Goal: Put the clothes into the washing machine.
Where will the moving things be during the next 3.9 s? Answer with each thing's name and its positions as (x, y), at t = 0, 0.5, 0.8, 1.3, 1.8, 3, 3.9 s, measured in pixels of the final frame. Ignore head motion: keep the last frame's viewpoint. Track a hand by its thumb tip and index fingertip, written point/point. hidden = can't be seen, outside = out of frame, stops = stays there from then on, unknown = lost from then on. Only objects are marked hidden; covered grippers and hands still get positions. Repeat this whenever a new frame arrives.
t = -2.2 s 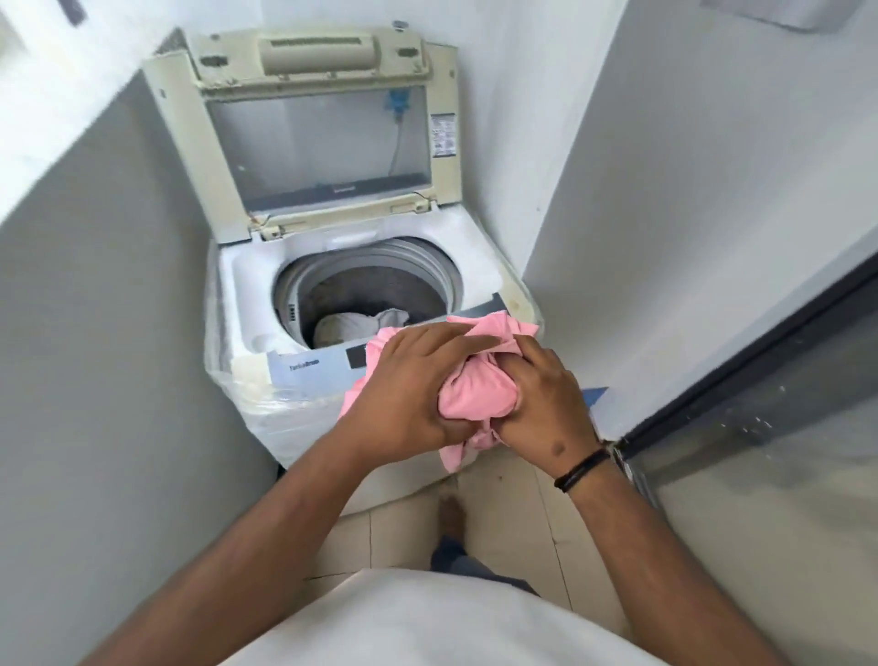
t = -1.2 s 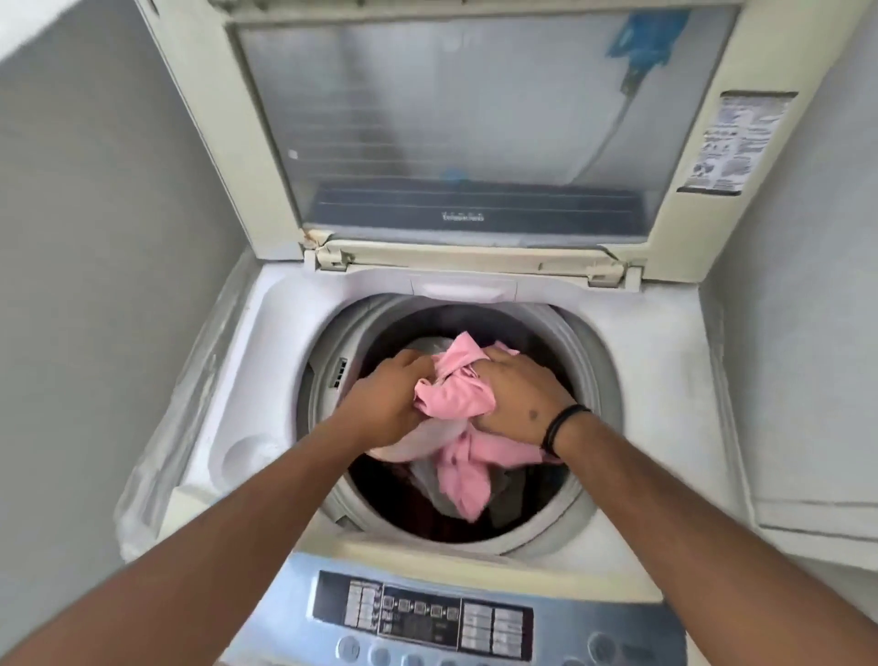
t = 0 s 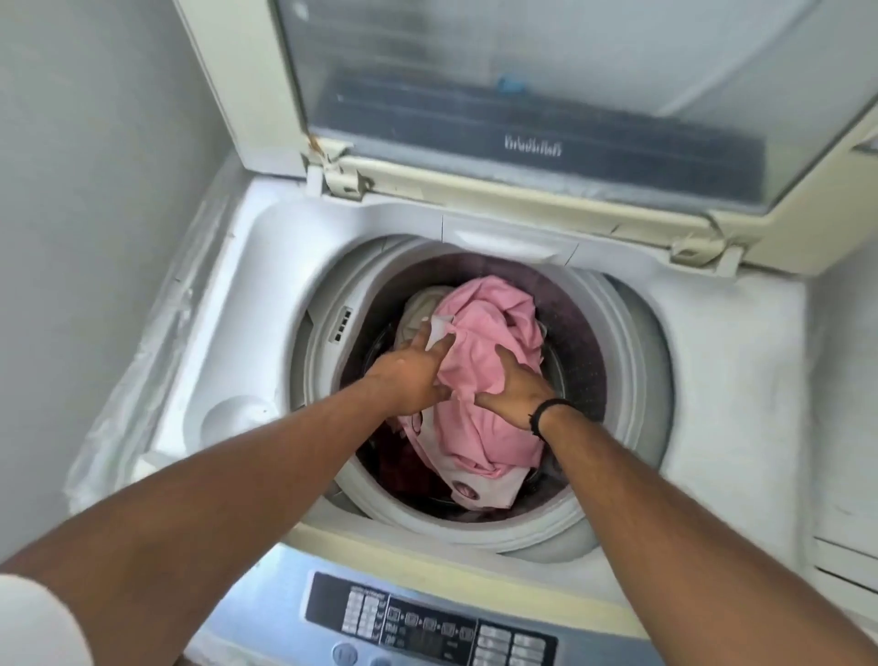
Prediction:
pink garment: (477, 384) (470, 400) (470, 400) (470, 400) (470, 400) hidden hidden
left hand: (450, 390)/(452, 329) (458, 536)/(464, 512) (450, 561)/(403, 568) outside outside outside outside
right hand: (471, 398)/(498, 343) (560, 551)/(558, 555) (539, 618)/(539, 579) outside outside outside outside

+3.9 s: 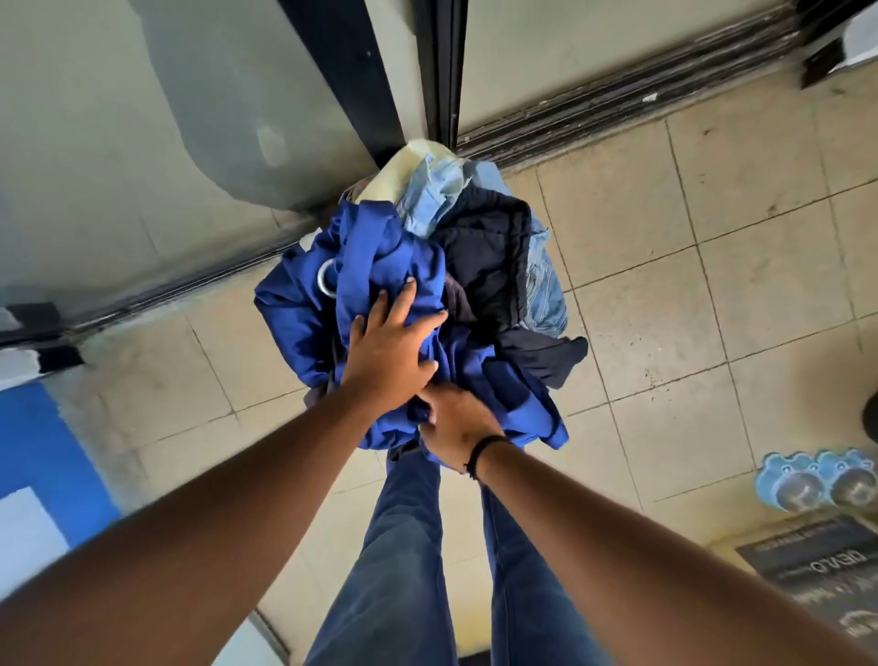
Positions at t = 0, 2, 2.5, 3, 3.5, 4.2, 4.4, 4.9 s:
black garment: (491, 268) (253, 389) (393, 307) (322, 433) (253, 560) (236, 545) (134, 627) (95, 569)
right hand: (425, 418)/(406, 393) (237, 445)/(250, 463) (423, 348)/(450, 372) outside outside (525, 560)/(470, 480) unknown

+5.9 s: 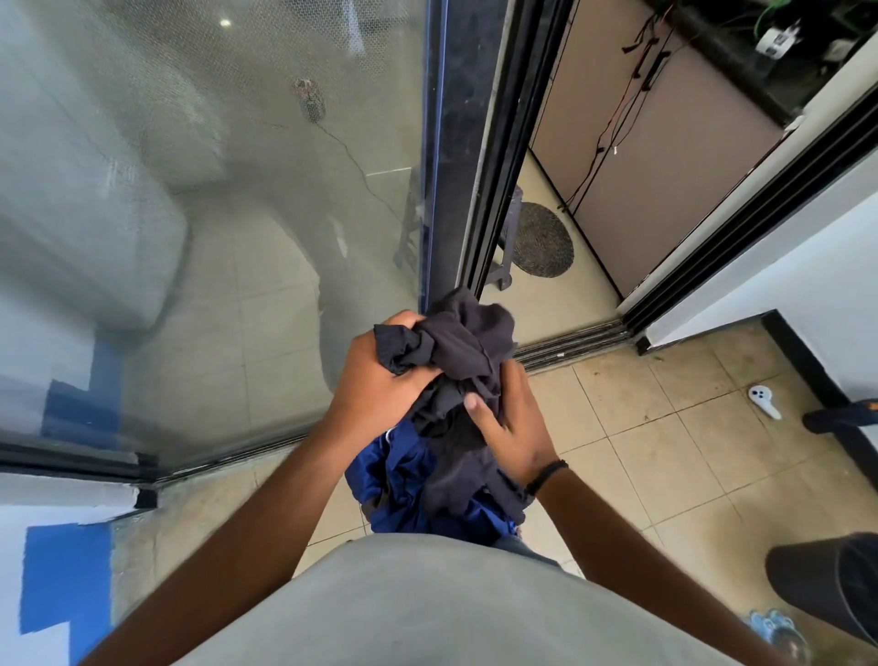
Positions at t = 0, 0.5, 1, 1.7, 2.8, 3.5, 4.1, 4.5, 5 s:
black garment: (453, 378) (448, 376) (426, 379) (440, 402) (389, 432) outside hidden hidden hidden
left hand: (441, 361)/(434, 342) (416, 400)/(413, 337) (399, 380)/(405, 347) (424, 415)/(427, 331) (397, 417)/(392, 373) outside/(50, 662) unknown
right hand: (463, 393)/(481, 356) (515, 373)/(515, 384) (451, 369)/(426, 337) (439, 354)/(445, 368) (385, 482)/(372, 325) outside unknown

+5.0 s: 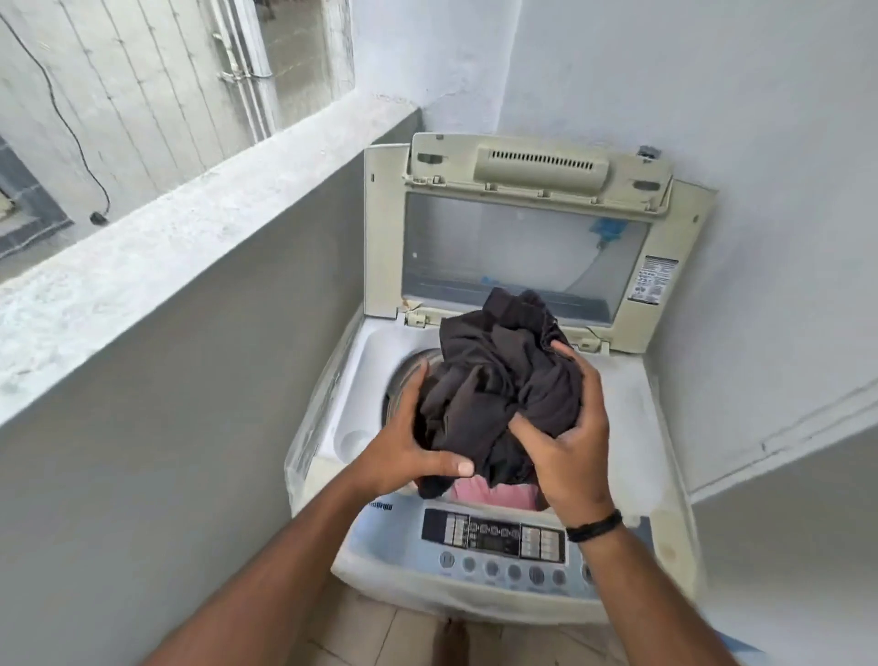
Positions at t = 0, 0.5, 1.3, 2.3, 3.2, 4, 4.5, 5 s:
black garment: (497, 384) (495, 424) (479, 442) (479, 460) (484, 455) (484, 455) (484, 455) hidden
left hand: (473, 471)/(433, 363) (439, 434)/(447, 433) (473, 457)/(494, 452) (448, 486)/(457, 453) (456, 482)/(422, 509) (441, 487)/(418, 509) outside unknown
right hand: (508, 411)/(548, 350) (528, 432)/(527, 401) (491, 511)/(494, 502) (482, 522)/(478, 465) (518, 491)/(541, 528) (535, 600)/(553, 569) outside unknown

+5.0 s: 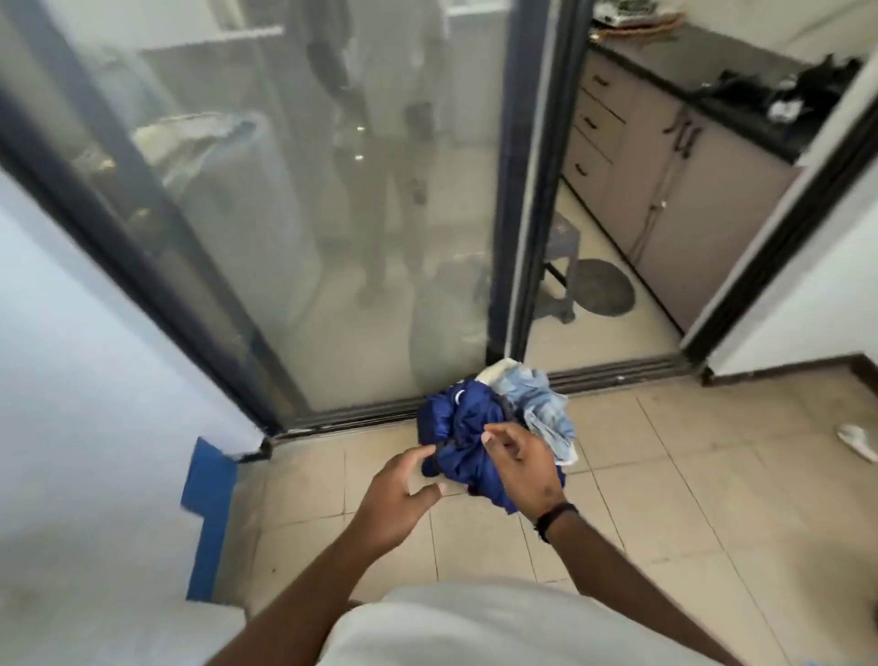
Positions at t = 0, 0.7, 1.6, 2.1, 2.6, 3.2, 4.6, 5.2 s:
light blue denim shirt: (542, 405) (542, 405) (529, 396) (530, 396) (532, 405) (511, 404) (527, 425) (555, 451)
left hand: (442, 489)/(435, 448) (544, 398)/(543, 379) (537, 437)/(528, 438) (514, 394)/(515, 414) (535, 408)/(529, 421) (490, 369)/(490, 400) (524, 397)/(516, 411) (613, 477)/(614, 476)
right hand: (485, 439)/(482, 434) (583, 409)/(585, 401) (542, 414)/(547, 390) (524, 401)/(527, 407) (521, 382)/(528, 381) (509, 400)/(514, 403) (525, 427)/(534, 424) (519, 424)/(530, 415)

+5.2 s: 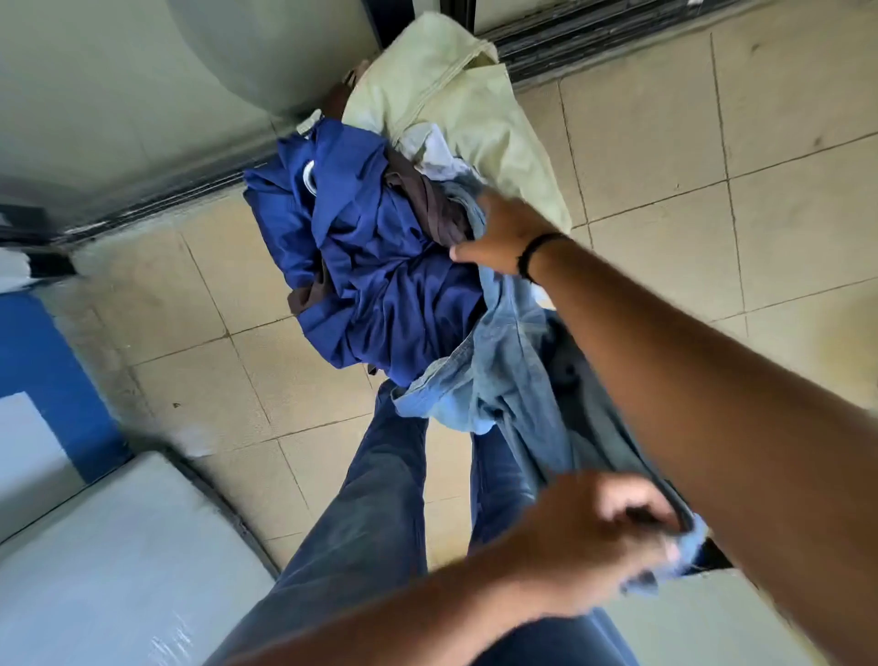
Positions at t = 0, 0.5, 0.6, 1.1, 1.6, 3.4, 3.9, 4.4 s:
light blue denim shirt: (528, 371) (475, 287) (467, 297) (557, 458) hidden hidden hidden hidden
left hand: (674, 546)/(677, 551) (429, 254)/(436, 306) (441, 197)/(458, 262) (673, 172)/(620, 216) unknown
right hand: (453, 254)/(482, 205) (491, 255)/(486, 270) (479, 273)/(455, 264) (667, 342)/(576, 269) unknown

